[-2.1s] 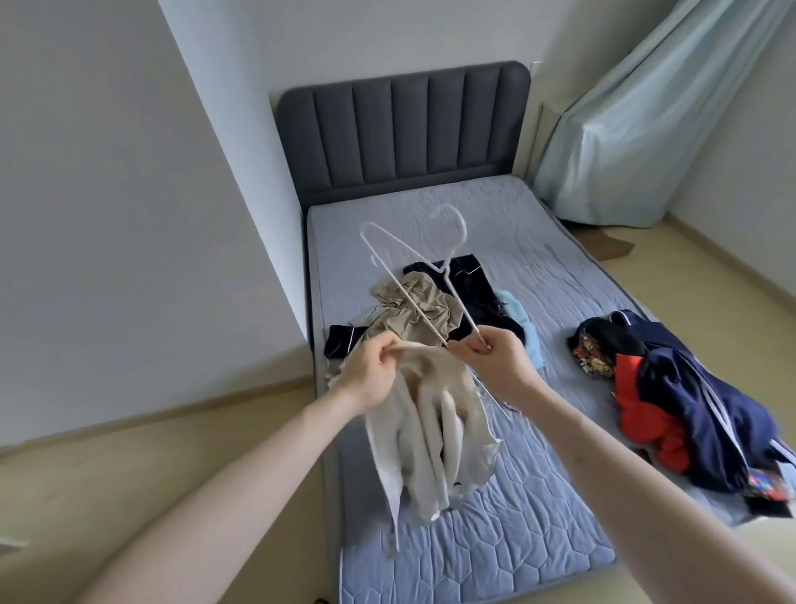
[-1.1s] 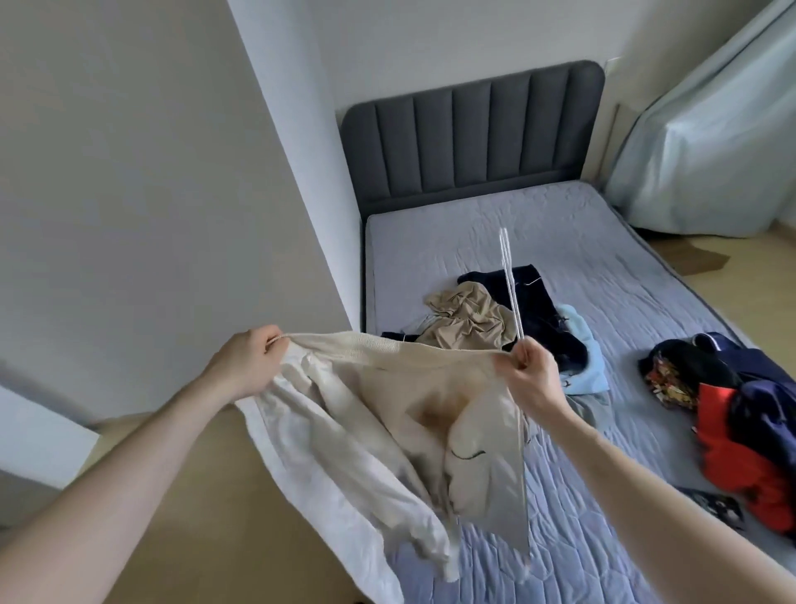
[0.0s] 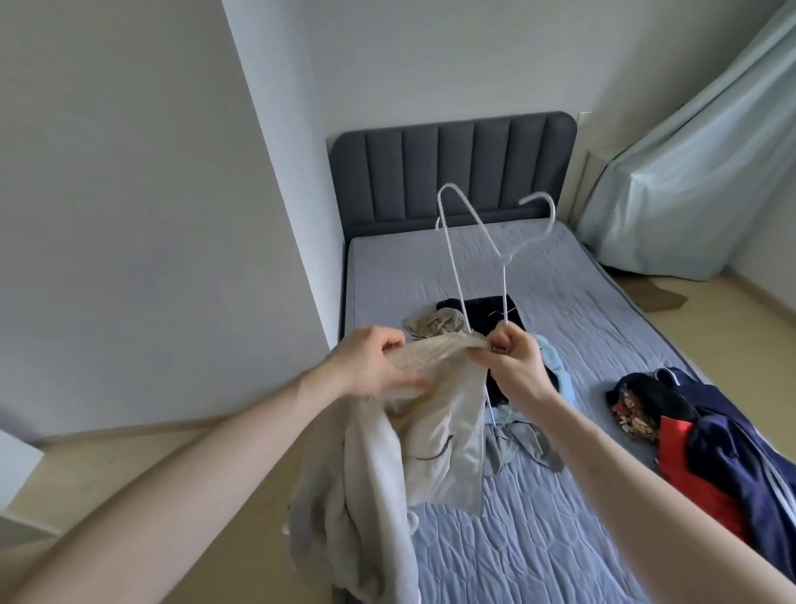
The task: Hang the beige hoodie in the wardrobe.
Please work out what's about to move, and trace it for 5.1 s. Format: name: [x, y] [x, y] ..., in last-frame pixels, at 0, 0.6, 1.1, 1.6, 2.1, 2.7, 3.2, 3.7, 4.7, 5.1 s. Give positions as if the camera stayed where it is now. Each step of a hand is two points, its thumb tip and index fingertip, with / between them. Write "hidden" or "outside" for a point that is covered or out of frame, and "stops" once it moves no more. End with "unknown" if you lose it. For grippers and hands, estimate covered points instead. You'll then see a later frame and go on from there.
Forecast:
beige hoodie with RUN lettering: [386, 455] [406, 441] [373, 398] [315, 430] [287, 454] [288, 437] [294, 430] [301, 392] [359, 392] [381, 381]
white wire hanger: [485, 293] [514, 219] [496, 282] [528, 223] [421, 352] [400, 347] [394, 358] [411, 327] [415, 313] [420, 297]
left hand: [426, 385]/[394, 373] [293, 417]/[292, 425] [292, 238]/[254, 255] [301, 268]/[266, 279] [266, 283]/[236, 290] [271, 277]/[237, 285] [289, 271]/[254, 277] [261, 193]/[218, 206] [379, 346]/[354, 349] [332, 230]/[312, 233]
right hand: [464, 357]/[504, 349] [481, 297]/[514, 288] [506, 332]/[519, 336] [509, 275]/[522, 308] [479, 334]/[466, 355] [460, 323]/[452, 349] [441, 341]/[439, 366] [463, 317]/[456, 334] [436, 290]/[448, 340] [452, 272]/[464, 319]

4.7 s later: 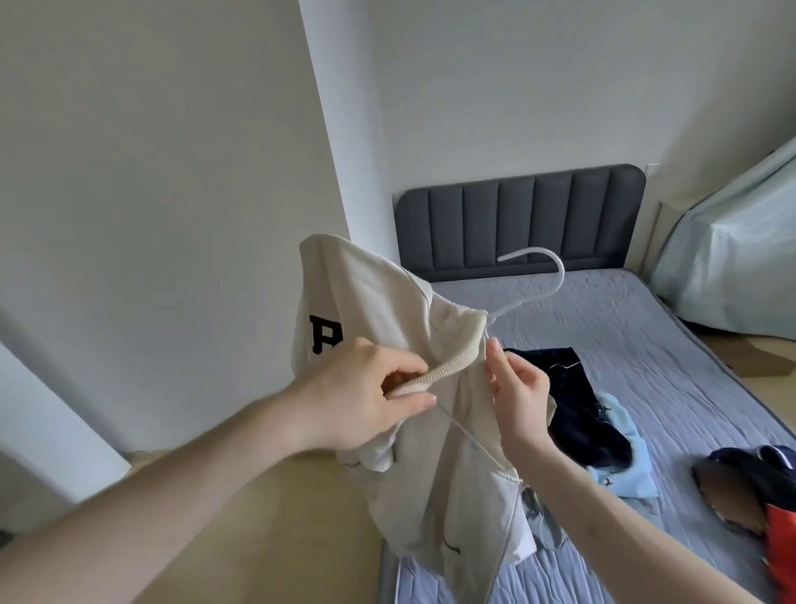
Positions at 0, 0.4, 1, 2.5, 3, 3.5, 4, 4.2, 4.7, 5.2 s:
beige hoodie with RUN lettering: [417, 430] [436, 422] [396, 415] [155, 455] [182, 449] [184, 439] [61, 492] outside outside outside
white wire hanger: [470, 361] [475, 346] [474, 325] [161, 262] [181, 264] [145, 267] outside outside outside outside
left hand: [437, 388]/[414, 389] [401, 285]/[383, 286] [388, 256]/[355, 256] [105, 336]/[86, 363] [82, 326]/[51, 343] [54, 347]/[21, 364] outside outside outside outside
right hand: [491, 341]/[501, 389] [506, 325]/[518, 369] [487, 454]/[495, 424] [122, 391]/[153, 404] [226, 333]/[233, 323] [267, 332]/[292, 347] [140, 378]/[170, 387] [58, 404]/[89, 413] outside outside

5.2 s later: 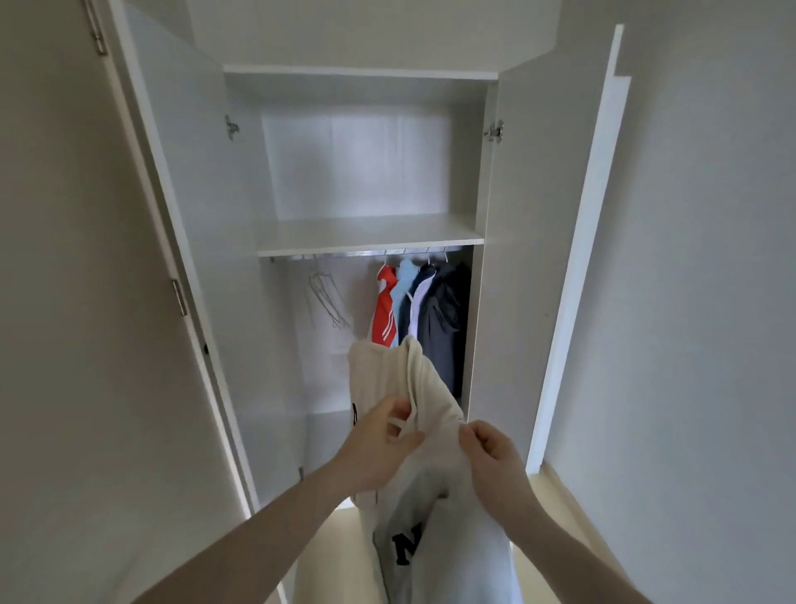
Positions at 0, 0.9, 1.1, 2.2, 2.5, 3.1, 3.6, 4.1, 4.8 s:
beige hoodie with RUN lettering: [429, 479] [382, 358] [376, 352] [344, 351] [345, 342] [355, 339] [367, 339] [357, 346] [342, 357]
white wire hanger: [414, 336] [383, 264] [375, 262] [339, 264] [345, 255] hidden hidden hidden hidden
left hand: [420, 427]/[415, 412] [331, 284]/[330, 275] [316, 265]/[318, 253] [308, 246]/[305, 244] [309, 245]/[304, 242] stops
right hand: [460, 424]/[473, 453] [409, 330]/[417, 337] [398, 326]/[402, 333] [354, 321]/[354, 325] [357, 307]/[354, 309] [365, 286]/[363, 290] [369, 287]/[367, 294] [366, 302]/[369, 305] [345, 306]/[343, 303]

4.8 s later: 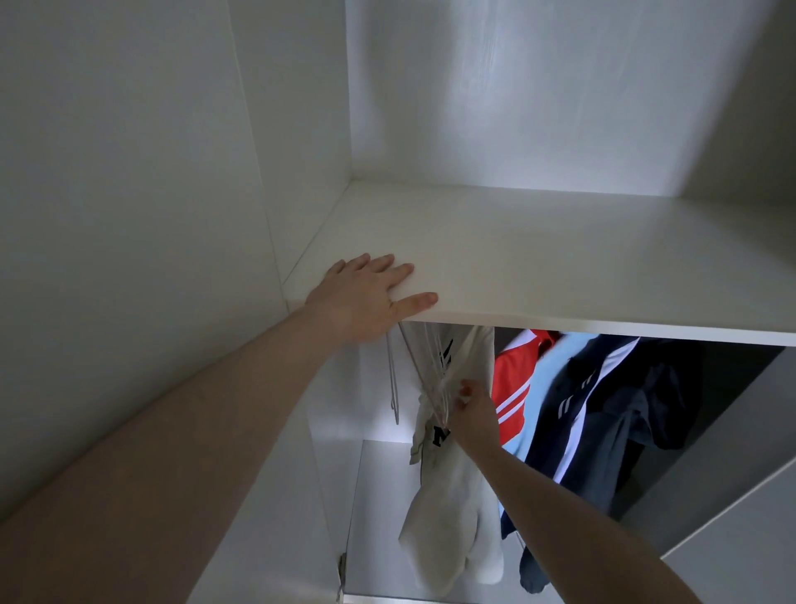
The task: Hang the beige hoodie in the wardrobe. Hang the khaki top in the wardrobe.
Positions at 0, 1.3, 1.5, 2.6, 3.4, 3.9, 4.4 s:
white wire hanger: [435, 380] [456, 384] [469, 414] hidden hidden hidden hidden
left hand: [433, 293]/[410, 259] [429, 296]/[406, 260] [431, 294]/[407, 262] outside unknown
right hand: [464, 399]/[459, 387] [462, 418]/[455, 422] [479, 458]/[472, 465] unknown

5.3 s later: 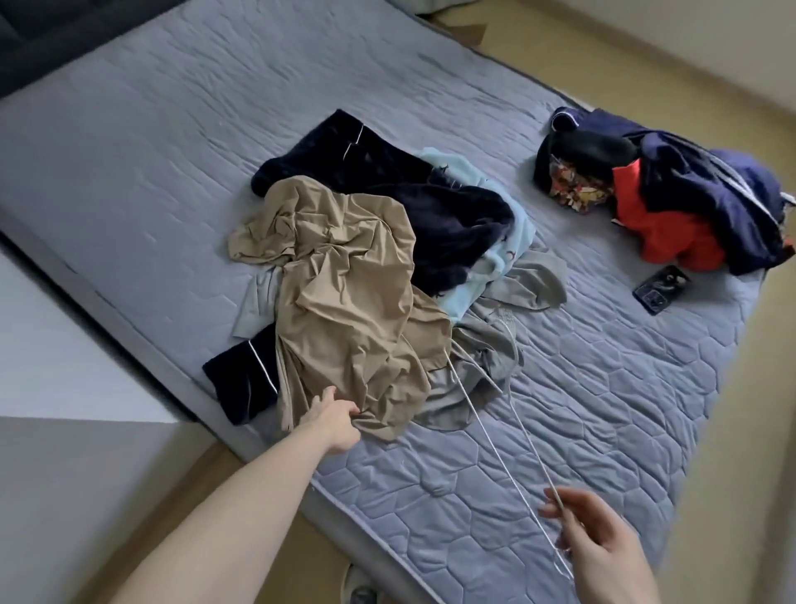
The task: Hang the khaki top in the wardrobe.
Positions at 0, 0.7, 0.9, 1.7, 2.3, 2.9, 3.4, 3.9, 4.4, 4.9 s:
white wire hanger: [500, 430] [488, 422] [533, 428] outside hidden hidden hidden hidden hidden hidden
khaki top: [348, 305] [337, 289] [337, 327] outside hidden hidden hidden outside hidden hidden
left hand: [353, 428]/[363, 407] [334, 397]/[337, 398] [353, 409]/[378, 423] unknown
right hand: [557, 511]/[541, 499] [545, 513]/[528, 500] [590, 520]/[584, 512] outside unknown

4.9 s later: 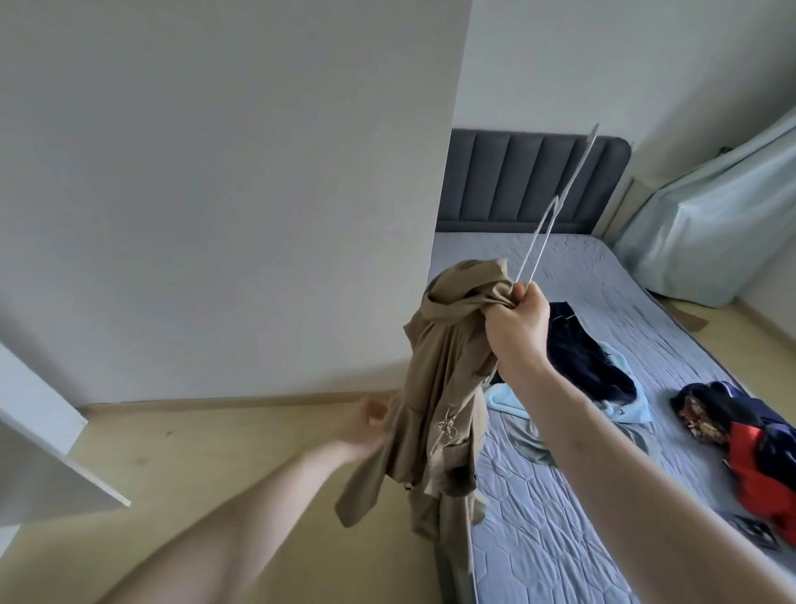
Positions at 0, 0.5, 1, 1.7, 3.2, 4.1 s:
white wire hanger: [541, 243] [592, 241] [561, 313] [577, 290] [563, 285] [517, 239]
khaki top: [442, 392] [466, 370] [415, 406] [435, 370] [438, 405] [456, 401]
left hand: [392, 437]/[387, 424] [420, 420]/[427, 417] [411, 302]/[422, 315] [386, 278]/[374, 292] [460, 258]/[438, 264] [480, 265]/[460, 287]
right hand: [494, 311]/[507, 300] [537, 285]/[544, 275] [494, 368]/[522, 357] [526, 325]/[558, 340] [508, 336]/[535, 353] [468, 322]/[495, 303]

